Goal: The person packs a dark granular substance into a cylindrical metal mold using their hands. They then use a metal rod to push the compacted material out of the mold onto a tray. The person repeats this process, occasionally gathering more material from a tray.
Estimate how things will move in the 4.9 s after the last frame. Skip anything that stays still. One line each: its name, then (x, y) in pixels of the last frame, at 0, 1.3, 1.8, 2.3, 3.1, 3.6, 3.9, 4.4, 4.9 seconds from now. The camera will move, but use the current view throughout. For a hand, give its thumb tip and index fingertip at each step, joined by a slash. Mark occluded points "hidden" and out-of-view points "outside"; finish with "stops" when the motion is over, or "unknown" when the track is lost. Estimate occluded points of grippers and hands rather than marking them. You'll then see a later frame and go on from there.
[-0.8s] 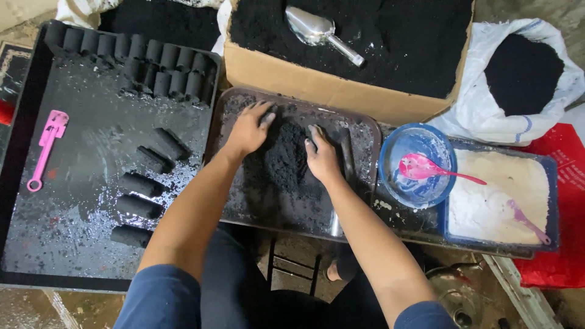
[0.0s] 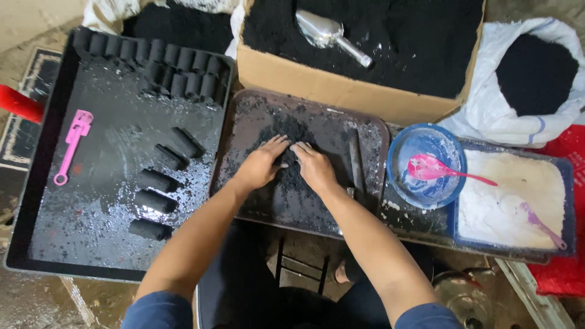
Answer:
cylindrical metal mold: (349, 195) (349, 195) (349, 195) (359, 201) (363, 207) (361, 233) (332, 214) (269, 195) (344, 223)
left hand: (279, 166)/(288, 141) (287, 189)/(263, 149) (276, 188)/(257, 152) (321, 230)/(332, 215) (315, 212)/(326, 187) (331, 218)/(343, 199) (317, 202)/(319, 182) (269, 183)/(259, 166) (335, 216)/(335, 192)
right hand: (300, 159)/(293, 145) (304, 184)/(303, 163) (357, 213)/(338, 207) (346, 195)/(350, 175) (336, 193)/(344, 182) (338, 190)/(336, 191) (349, 196)/(347, 191) (301, 185)/(307, 168) (337, 169)/(338, 166)

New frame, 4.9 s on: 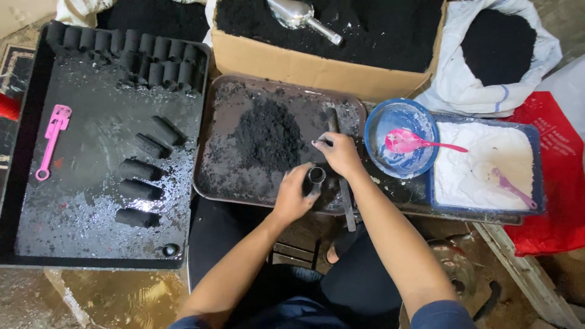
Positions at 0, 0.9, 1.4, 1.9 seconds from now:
cylindrical metal mold: (314, 178) (335, 169) (337, 171) (342, 172)
left hand: (317, 190)/(314, 166) (308, 180)/(313, 165) (291, 179)/(305, 158) (286, 172)/(296, 164)
right hand: (314, 144)/(316, 142) (316, 175)/(323, 164) stops

